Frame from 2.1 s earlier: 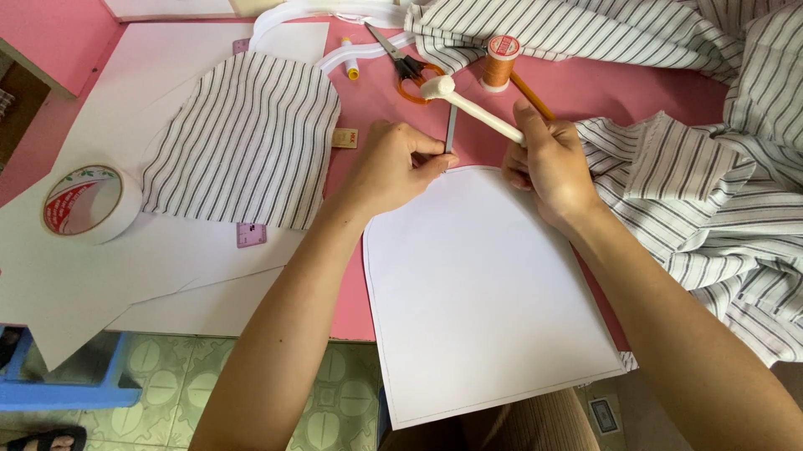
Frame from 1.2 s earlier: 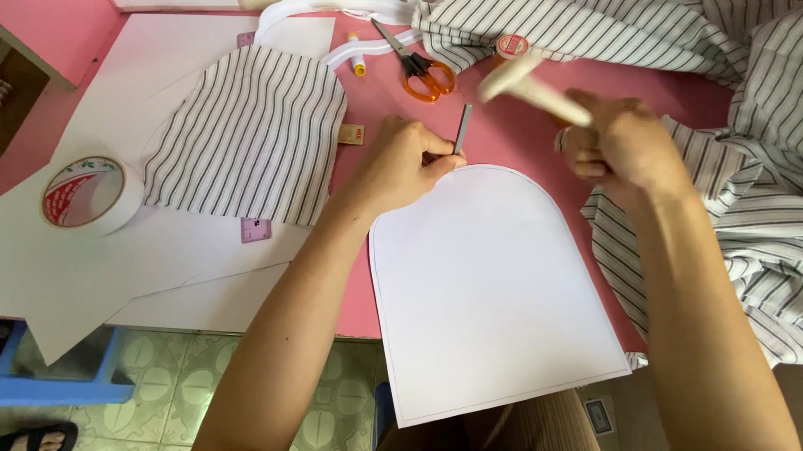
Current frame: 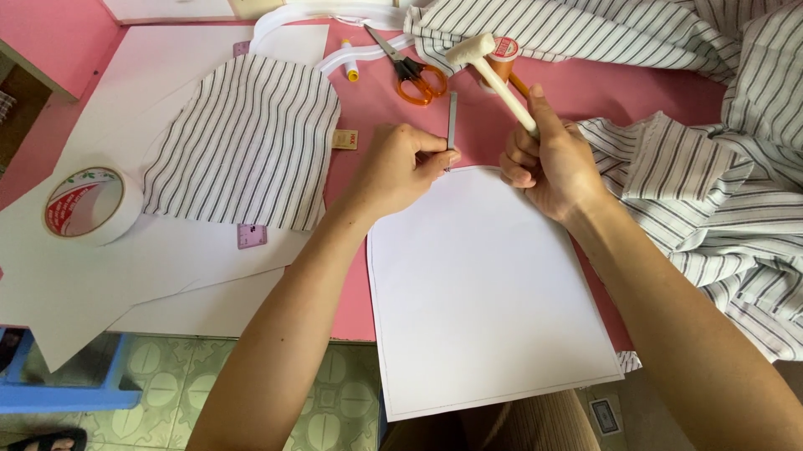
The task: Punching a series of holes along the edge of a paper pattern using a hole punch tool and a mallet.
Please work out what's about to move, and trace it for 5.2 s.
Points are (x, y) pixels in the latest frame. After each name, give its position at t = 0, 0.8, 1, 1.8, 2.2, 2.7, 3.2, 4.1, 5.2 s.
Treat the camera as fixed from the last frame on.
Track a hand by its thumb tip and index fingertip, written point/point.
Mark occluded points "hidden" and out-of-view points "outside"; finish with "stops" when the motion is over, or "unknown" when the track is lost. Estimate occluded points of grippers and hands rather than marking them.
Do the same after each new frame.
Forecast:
small white mallet: (498, 85) (502, 81) (501, 81) (514, 74) (509, 111) (551, 79) (484, 106) (489, 102) (522, 99)
left hand: (446, 155)/(455, 154) (458, 155)/(419, 168) (459, 155)/(417, 167) (459, 159)/(417, 172) (446, 162)/(456, 167) (451, 160)/(457, 161) (446, 151)/(455, 149) (448, 157)/(458, 153) (459, 157)/(417, 170)
right hand: (534, 83)/(542, 151) (539, 81)/(544, 147) (538, 83)/(543, 147) (550, 75)/(562, 140) (553, 91)/(596, 140) (573, 67)/(609, 134) (519, 90)/(536, 146) (523, 85)/(538, 143) (557, 95)/(584, 125)

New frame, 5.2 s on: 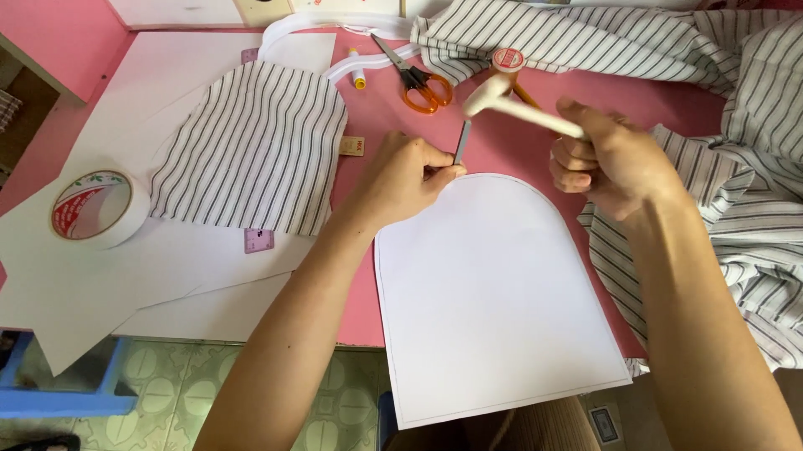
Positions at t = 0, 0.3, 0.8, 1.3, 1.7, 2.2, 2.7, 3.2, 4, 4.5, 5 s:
small white mallet: (524, 111) (562, 83) (522, 110) (492, 103) (481, 105) (491, 99) (484, 124) (488, 115) (487, 116) (487, 117) (513, 90)
slim metal hole punch: (462, 147) (459, 145) (461, 141) (463, 125) (466, 111) (474, 112) (472, 133) (474, 139) (475, 138) (480, 139) (483, 144)
left hand: (462, 167)/(421, 179) (460, 166)/(417, 176) (462, 165)/(426, 181) (465, 148)/(454, 176) (472, 136)/(481, 147) (482, 137)/(495, 142) (476, 161)/(483, 158) (478, 169)/(485, 164) (472, 169)/(480, 162) (481, 163)/(456, 184) (480, 169)/(441, 184)
right hand: (558, 108)/(585, 138) (589, 103)/(566, 117) (561, 101)/(600, 138) (545, 93)/(532, 150) (531, 110)/(525, 160) (548, 101)/(546, 158) (521, 121)/(538, 162) (536, 107)/(535, 156) (535, 107)/(537, 160) (530, 110)/(544, 154) (583, 78)/(564, 151)

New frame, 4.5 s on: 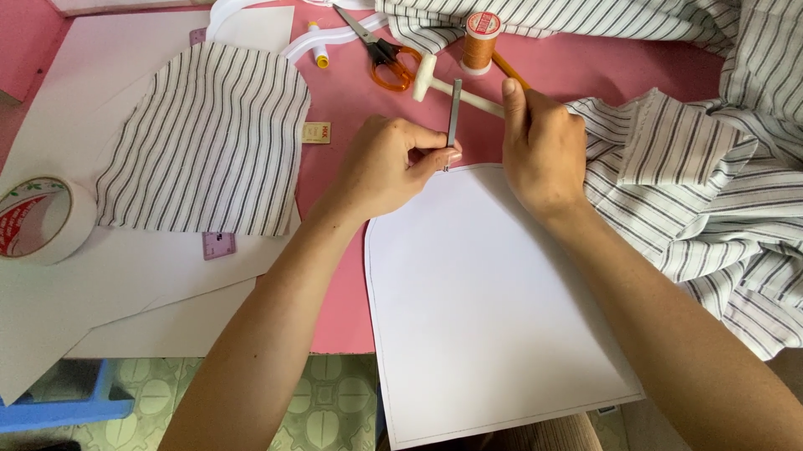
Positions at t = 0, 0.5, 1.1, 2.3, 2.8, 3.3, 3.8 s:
small white mallet: (462, 95) (488, 62) (512, 112) (497, 93) (496, 87) (494, 86) (503, 96)
slim metal hole punch: (453, 121) (456, 126) (452, 137) (435, 120) (444, 130) (449, 134) (454, 135)
left hand: (455, 149)/(430, 173) (455, 155)/(413, 175) (453, 160)/(406, 176) (442, 157)/(443, 167) (438, 162)/(447, 161) (439, 164)/(449, 159) (456, 160)/(407, 175)
right hand: (510, 84)/(527, 134) (566, 44)/(548, 129) (563, 54)/(617, 118) (509, 80)/(540, 132) (505, 76)/(534, 137) (507, 78)/(539, 138) (536, 68)/(578, 116)

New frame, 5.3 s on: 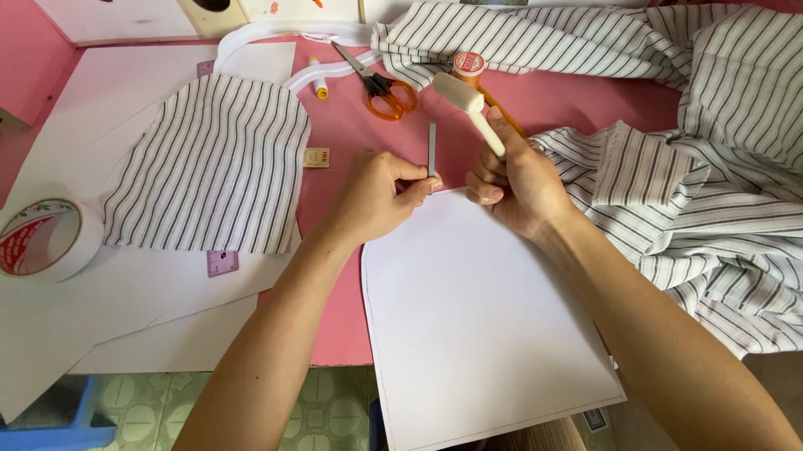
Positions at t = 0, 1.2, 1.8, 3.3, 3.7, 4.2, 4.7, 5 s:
left hand: (435, 185)/(440, 173) (429, 185)/(438, 176) (438, 185)/(398, 202) (422, 186)/(427, 175) (423, 186)/(428, 173) (423, 184)/(430, 175) (423, 184)/(430, 173) (438, 182)/(399, 201)
right hand: (488, 105)/(509, 166) (489, 99)/(510, 165) (518, 94)/(547, 147) (503, 103)/(514, 168) (503, 101)/(513, 167) (502, 100)/(509, 165) (501, 100)/(511, 166) (505, 97)/(529, 141)

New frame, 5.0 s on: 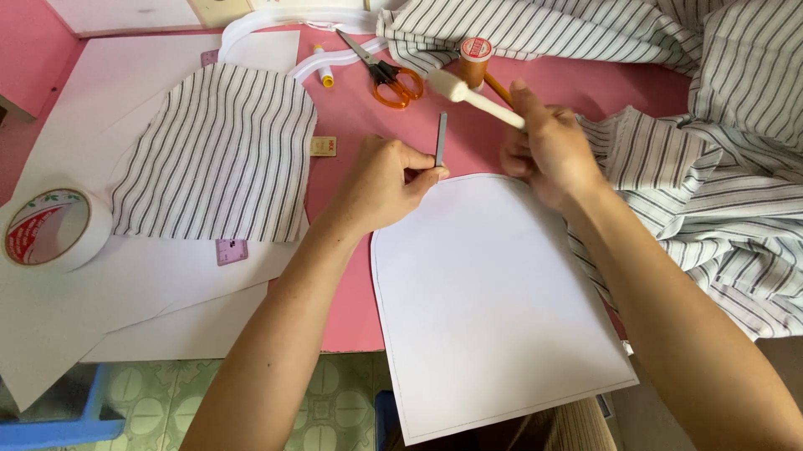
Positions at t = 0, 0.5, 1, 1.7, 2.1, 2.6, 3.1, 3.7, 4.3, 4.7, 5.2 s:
small white mallet: (478, 101) (532, 87) (517, 88) (456, 117) (466, 103) (468, 104) (467, 104) (545, 54) (604, 22) (545, 79) (492, 114)
slim metal hole punch: (440, 143) (444, 149) (439, 147) (428, 133) (436, 127) (440, 127) (439, 128) (441, 137) stops
left hand: (444, 169)/(406, 188) (443, 171)/(402, 186) (431, 176)/(437, 176) (433, 152)/(437, 155) (433, 152)/(437, 164) (434, 151)/(435, 166) (435, 154)/(438, 162) (433, 161)/(437, 164) (442, 156)/(406, 175) stops
right hand: (513, 82)/(537, 127) (558, 108)/(545, 109) (536, 74)/(566, 135) (495, 92)/(508, 149) (505, 82)/(513, 148) (504, 85)/(512, 148) (503, 87)/(511, 150) (555, 57)/(570, 122) (556, 59)/(578, 111) (547, 97)/(572, 128) (544, 79)/(563, 145)

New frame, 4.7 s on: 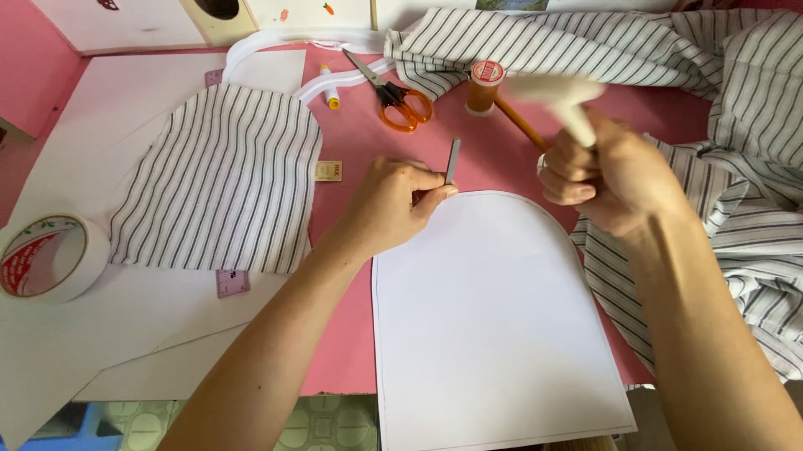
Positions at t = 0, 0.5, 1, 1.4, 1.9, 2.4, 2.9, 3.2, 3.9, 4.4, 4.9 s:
small white mallet: (566, 109) (509, 142) (464, 138) (492, 104) (498, 97) (498, 98) (483, 116) (568, 97) (559, 112) (483, 143) (499, 125)
slim metal hole punch: (452, 165) (451, 167) (434, 158) (439, 153) (445, 158) (446, 156) (450, 161) (448, 163) (451, 167) (427, 145) (441, 159)
left hand: (456, 186)/(421, 203) (455, 186)/(421, 207) (439, 184)/(445, 183) (439, 183)/(446, 177) (439, 187)/(446, 180) (440, 184)/(447, 178) (441, 186)/(450, 184) (450, 186)/(410, 201) (447, 187)/(407, 203) (433, 180)/(439, 183) (433, 185)/(442, 189)
right hand: (567, 127)/(595, 161) (564, 108)/(584, 178) (515, 122)/(511, 186) (535, 114)/(511, 158) (540, 109)/(516, 153) (538, 109)/(516, 155) (534, 102)/(525, 162) (586, 97)/(571, 104) (578, 96)/(574, 151) (520, 116)/(528, 185) (531, 105)/(535, 176)

